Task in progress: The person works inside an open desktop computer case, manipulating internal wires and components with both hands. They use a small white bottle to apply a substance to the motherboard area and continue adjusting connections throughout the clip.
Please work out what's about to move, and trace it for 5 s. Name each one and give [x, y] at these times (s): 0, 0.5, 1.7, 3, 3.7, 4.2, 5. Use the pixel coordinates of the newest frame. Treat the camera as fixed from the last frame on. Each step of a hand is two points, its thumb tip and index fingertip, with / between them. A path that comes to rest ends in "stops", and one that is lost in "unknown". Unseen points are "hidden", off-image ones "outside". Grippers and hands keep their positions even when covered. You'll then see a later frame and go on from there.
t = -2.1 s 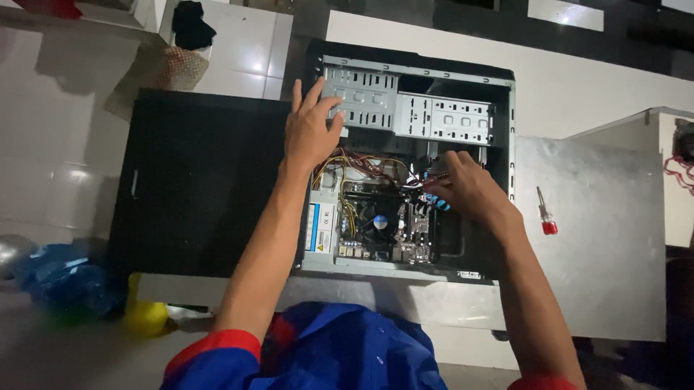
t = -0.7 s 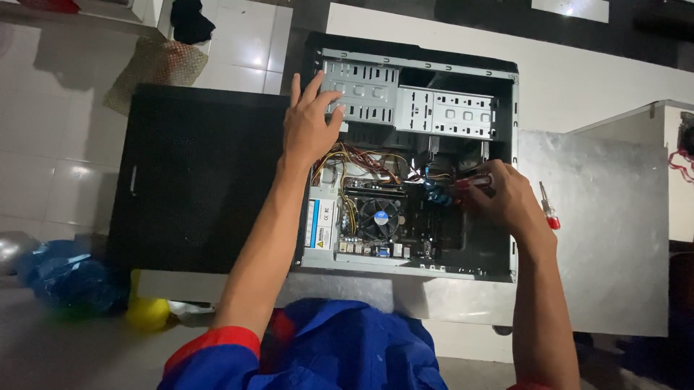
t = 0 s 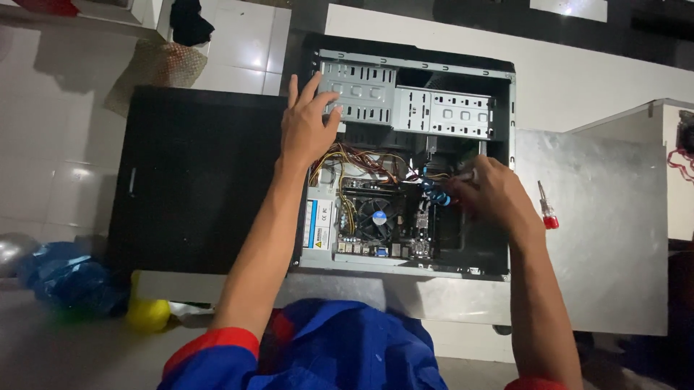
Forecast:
red and black striped screwdriver with white cap: [460, 178] [463, 176] [466, 173] [464, 177] [444, 188] [355, 229] [357, 226]
right hand: [450, 185]/[467, 174] [460, 182]/[475, 166] [462, 182]/[479, 163] [457, 181]/[477, 166] [437, 199]/[451, 178] [354, 239]/[357, 223] [354, 237]/[357, 222]

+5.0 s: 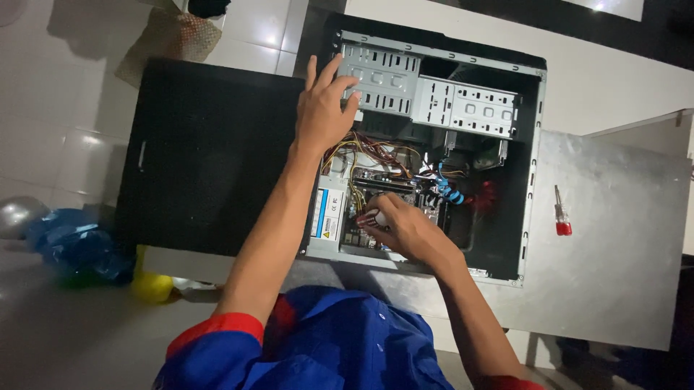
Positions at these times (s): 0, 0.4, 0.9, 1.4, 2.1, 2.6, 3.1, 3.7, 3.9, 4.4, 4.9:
right hand: [365, 229]/[369, 214] [363, 230]/[368, 214] [367, 231]/[364, 219] [357, 226]/[373, 213] [361, 227]/[360, 219] [373, 227]/[358, 224] [350, 230]/[363, 212] [371, 226]/[378, 203] [369, 226]/[378, 205] [362, 229]/[379, 210] [363, 228]/[382, 211]

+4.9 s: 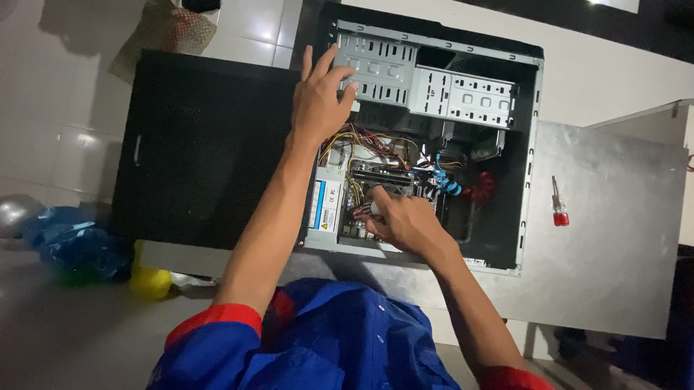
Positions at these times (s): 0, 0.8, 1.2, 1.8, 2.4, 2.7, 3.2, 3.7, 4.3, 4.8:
red and black striped screwdriver with white cap: [363, 210] [345, 222] [346, 221] [347, 220] [348, 219] [349, 220] stops
right hand: [361, 220]/[380, 202] [345, 227]/[348, 210] [343, 229]/[356, 214] [345, 227]/[360, 210] [348, 228]/[361, 212] [347, 226]/[359, 212] [340, 227]/[358, 215] [340, 231]/[361, 218] [342, 228]/[358, 219] [347, 232]/[355, 213]

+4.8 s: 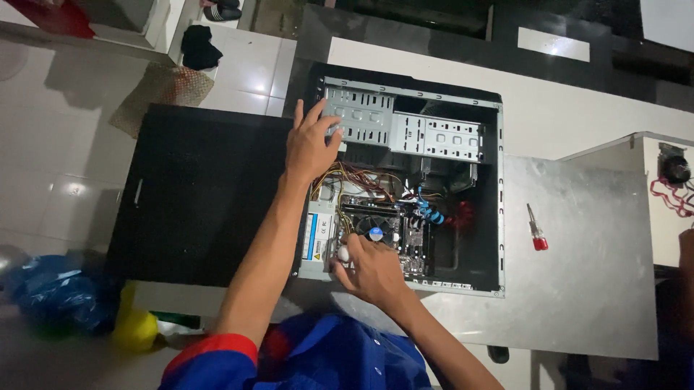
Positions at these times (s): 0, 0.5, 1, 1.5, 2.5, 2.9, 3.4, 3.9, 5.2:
red and black striped screwdriver with white cap: [343, 255] [340, 255] [341, 255] [340, 256] [340, 255] [339, 256] [339, 257] [340, 256] [441, 235]
right hand: [338, 264]/[345, 245] [334, 264]/[344, 250] [333, 264]/[345, 248] [333, 263]/[344, 250] [332, 263]/[346, 253] [333, 264]/[343, 252] [332, 264]/[342, 250] [333, 265]/[341, 246] [450, 233]/[458, 228]

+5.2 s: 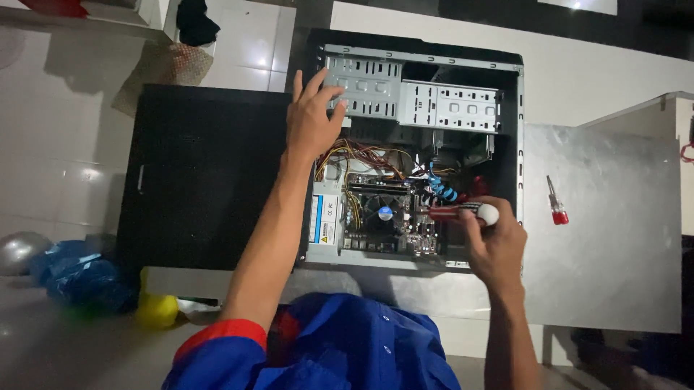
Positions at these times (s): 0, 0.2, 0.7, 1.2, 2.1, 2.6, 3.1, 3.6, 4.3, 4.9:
red and black striped screwdriver with white cap: [455, 213] [453, 225] [436, 231] [433, 230] [432, 230] [432, 230] [443, 235] [438, 245] stops
right hand: [465, 211]/[474, 206] [464, 223]/[472, 219] [444, 231]/[454, 226] [438, 231]/[447, 224] [439, 231]/[450, 223] [437, 232]/[449, 223] [449, 235]/[463, 228] [443, 249]/[454, 239] [444, 255]/[453, 243] [442, 244]/[465, 248]

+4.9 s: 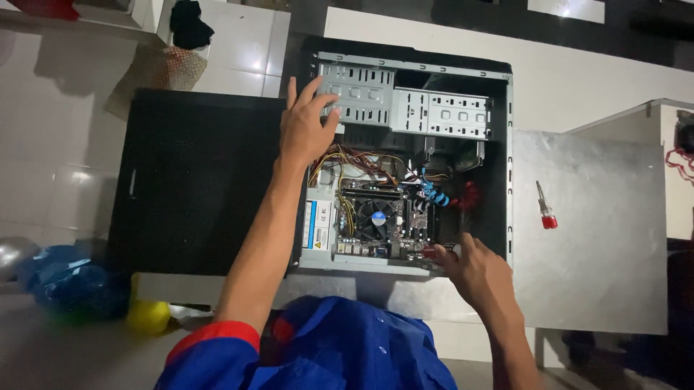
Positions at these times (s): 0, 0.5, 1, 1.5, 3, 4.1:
right hand: [435, 249]/[457, 252] [423, 250]/[454, 246] [437, 255]/[458, 244] [441, 261]/[456, 245] [433, 261]/[436, 246] [434, 268]/[433, 244]

